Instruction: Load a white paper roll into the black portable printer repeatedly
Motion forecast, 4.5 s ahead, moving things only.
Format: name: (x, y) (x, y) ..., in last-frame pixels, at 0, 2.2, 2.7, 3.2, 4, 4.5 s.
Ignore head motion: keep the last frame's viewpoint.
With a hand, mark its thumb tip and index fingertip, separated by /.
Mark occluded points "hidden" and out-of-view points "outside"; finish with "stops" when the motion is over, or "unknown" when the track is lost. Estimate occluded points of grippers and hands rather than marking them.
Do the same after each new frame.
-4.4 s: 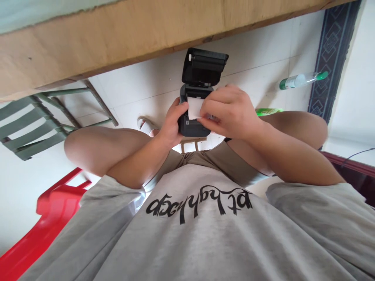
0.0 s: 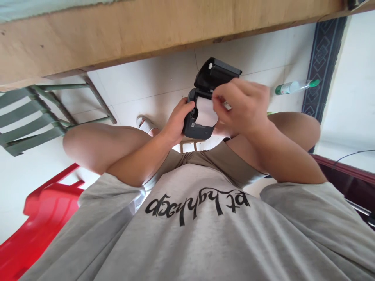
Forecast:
black portable printer: (200, 114) (189, 112) (189, 112) (192, 112) (189, 100) (193, 111)
thick white paper roll: (206, 111) hidden hidden hidden outside outside
thin white paper roll: hidden hidden hidden (272, 50) (198, 102) (219, 93)
left hand: (196, 96)/(194, 104) (178, 96)/(182, 105) (179, 95)/(187, 103) (180, 96)/(188, 103) (180, 89)/(185, 96) (180, 87)/(191, 102)

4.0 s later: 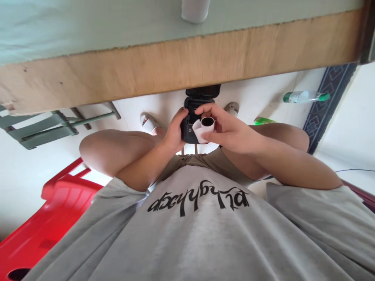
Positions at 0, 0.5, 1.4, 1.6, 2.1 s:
black portable printer: (195, 116) (198, 127) (199, 125) (198, 126) (204, 123)
thin white paper roll: (204, 127) (224, 126) (206, 113) (201, 114) (204, 127)
left hand: (188, 105)/(192, 111) (189, 106)/(197, 118) (191, 112)/(193, 115) (190, 112)/(192, 117) (205, 131)/(199, 113)
right hand: (200, 141)/(194, 113) (222, 124)/(216, 106) (210, 120)/(201, 100) (209, 118)/(204, 114) (219, 113)/(227, 114)

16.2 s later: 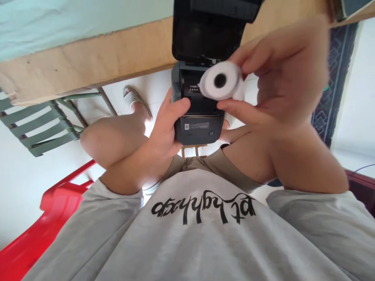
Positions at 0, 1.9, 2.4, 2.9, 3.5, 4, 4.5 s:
black portable printer: (198, 101) (206, 100) (203, 100) (191, 88) (187, 84) (201, 94) (204, 97)
thick white paper roll: (222, 82) (207, 109) (205, 126) (193, 115) (189, 114) (196, 120) (209, 98)
left hand: (185, 90)/(192, 89) (204, 117)/(192, 81) (201, 115)/(182, 69) (187, 89)/(171, 48) (149, 64)/(176, 68) (169, 64)/(195, 81) (182, 78)/(196, 86)
right hand: (220, 97)/(224, 70) (205, 118)/(223, 8) (217, 113)/(208, 66) (200, 105)/(204, 41) (212, 97)/(208, 33) (205, 119)/(201, 64) (233, 73)/(234, 83)

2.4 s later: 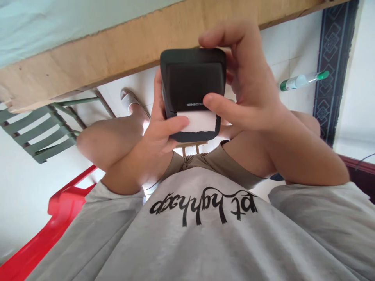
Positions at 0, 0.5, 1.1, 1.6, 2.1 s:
black portable printer: (193, 94) (182, 83) (177, 79) (191, 88) (196, 92)
thick white paper roll: (197, 121) (186, 111) (182, 110) (189, 115) (201, 92)
left hand: (192, 109)/(171, 64) (176, 83)/(159, 44) (137, 61)/(164, 64) (157, 60)/(185, 75) (170, 73)/(188, 81)
right hand: (205, 105)/(195, 58) (190, 99)/(191, 34) (201, 90)/(193, 24) (196, 113)/(189, 57) (221, 63)/(225, 74)

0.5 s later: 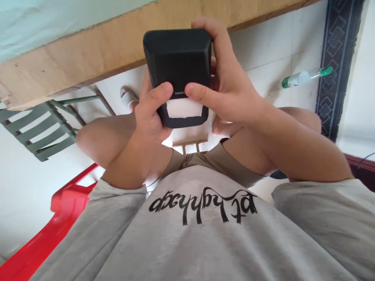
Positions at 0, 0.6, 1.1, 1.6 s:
black portable printer: (179, 78) (174, 74) (188, 84) (194, 88)
thick white paper roll: (184, 108) (179, 106) (186, 112) (199, 88)
left hand: (171, 78)/(155, 38) (132, 56)/(161, 58) (153, 54)/(182, 70) (166, 67)/(185, 77)
right hand: (187, 95)/(188, 27) (198, 85)/(189, 15) (192, 109)/(185, 51) (217, 56)/(223, 69)

